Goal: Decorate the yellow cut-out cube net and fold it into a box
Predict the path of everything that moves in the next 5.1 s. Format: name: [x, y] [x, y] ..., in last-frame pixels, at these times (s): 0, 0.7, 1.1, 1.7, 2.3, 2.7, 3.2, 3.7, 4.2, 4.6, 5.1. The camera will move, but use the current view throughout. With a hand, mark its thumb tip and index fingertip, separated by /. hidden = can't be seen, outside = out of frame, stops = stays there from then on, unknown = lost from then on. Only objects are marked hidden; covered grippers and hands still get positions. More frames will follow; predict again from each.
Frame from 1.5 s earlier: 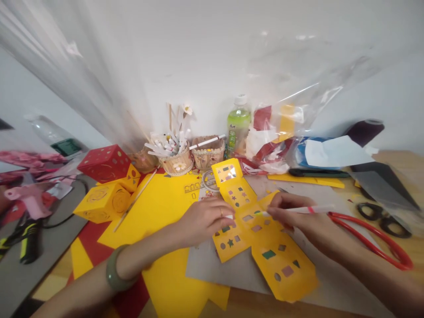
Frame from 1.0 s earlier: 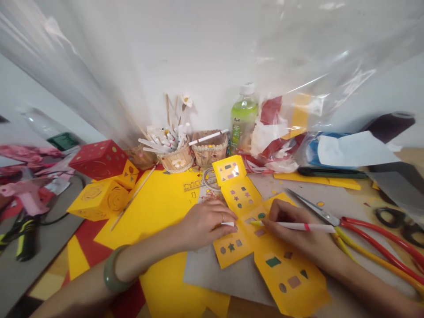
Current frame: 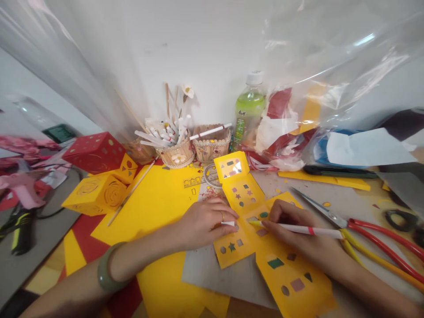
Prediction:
white marker with yellow tip: [297, 229] [298, 235] [302, 240] [297, 244] [295, 245] [306, 240] [310, 240] [301, 246] [308, 240] [300, 244] [302, 240]
right hand: [263, 218]/[275, 231] [264, 222]/[279, 232] [262, 224]/[279, 237] [262, 225]/[278, 239] [261, 225]/[276, 240] [269, 222]/[284, 236] [270, 222]/[285, 235] [265, 225]/[281, 240] [265, 223]/[282, 238] [263, 224]/[279, 237] [262, 222]/[278, 236]

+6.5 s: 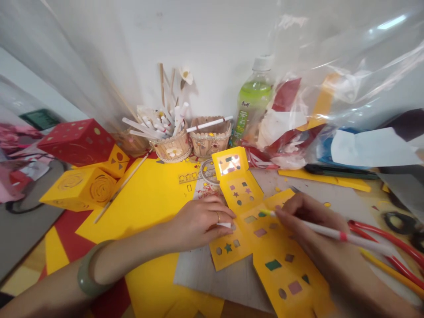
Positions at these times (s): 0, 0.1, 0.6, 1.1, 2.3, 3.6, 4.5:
yellow cut-out cube net: [258, 225] [260, 226] [260, 226] [249, 222] stops
white marker with yellow tip: [326, 231] [348, 223] [332, 227] [318, 226] [316, 240] [319, 243] [318, 242]
white marker cap: [225, 225] [225, 225] [225, 225] [221, 214] stops
left hand: [234, 232]/[237, 226] [233, 232]/[237, 226] [233, 230]/[235, 227] [226, 217]/[229, 212] stops
right hand: [279, 208]/[292, 225] [295, 198]/[301, 219] [284, 218]/[303, 224] [273, 214]/[290, 223] [274, 223]/[289, 233] [275, 226]/[292, 236] [275, 222]/[290, 232]

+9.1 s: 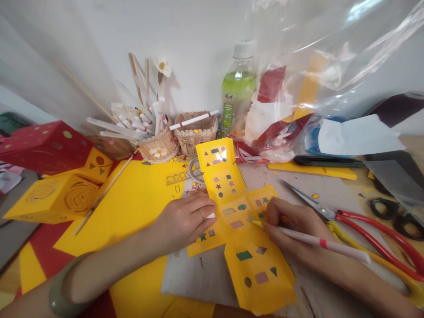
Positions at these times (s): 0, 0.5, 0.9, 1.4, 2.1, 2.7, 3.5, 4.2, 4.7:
yellow cut-out cube net: [237, 217] [237, 218] [235, 215] [224, 213] [226, 227] [220, 198] [218, 197] [220, 191] [221, 190]
white marker with yellow tip: [311, 239] [309, 239] [315, 236] [331, 237] [312, 223] [312, 240] [290, 238] stops
white marker cap: [211, 216] [210, 216] [208, 214] [200, 205] [203, 184] [198, 182] [208, 264] [209, 258] [209, 258]
left hand: [215, 217]/[218, 213] [215, 217]/[218, 213] [212, 214]/[216, 209] [201, 207]/[211, 199] [206, 184]/[212, 186] [205, 184]/[213, 181] [213, 266]/[217, 253] [214, 260]/[218, 247] [213, 258]/[219, 247]
right hand: [267, 222]/[282, 231] [266, 220]/[280, 229] [268, 215]/[284, 226] [269, 220]/[283, 228] [267, 204]/[273, 216] [262, 221]/[274, 236] [248, 224]/[261, 230] [249, 221]/[261, 231] [251, 220]/[263, 230]

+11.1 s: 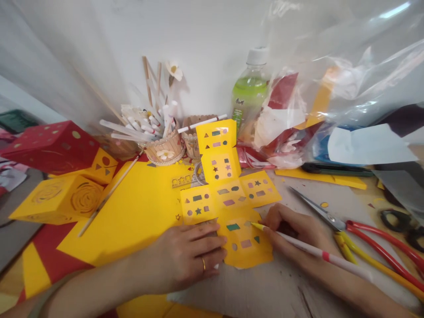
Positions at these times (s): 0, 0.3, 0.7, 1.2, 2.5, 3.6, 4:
white marker with yellow tip: [310, 249] [314, 246] [307, 253] [286, 243] [290, 264] [289, 262] [293, 261]
left hand: [219, 267]/[226, 256] [220, 264]/[226, 254] [220, 260]/[227, 252] [213, 265]/[227, 254] [219, 261]/[225, 246] stops
right hand: [264, 225]/[277, 237] [266, 223]/[279, 238] [263, 228]/[278, 241] [261, 229]/[275, 240] [250, 245]/[260, 259] [247, 247]/[258, 260] [249, 243]/[263, 257]

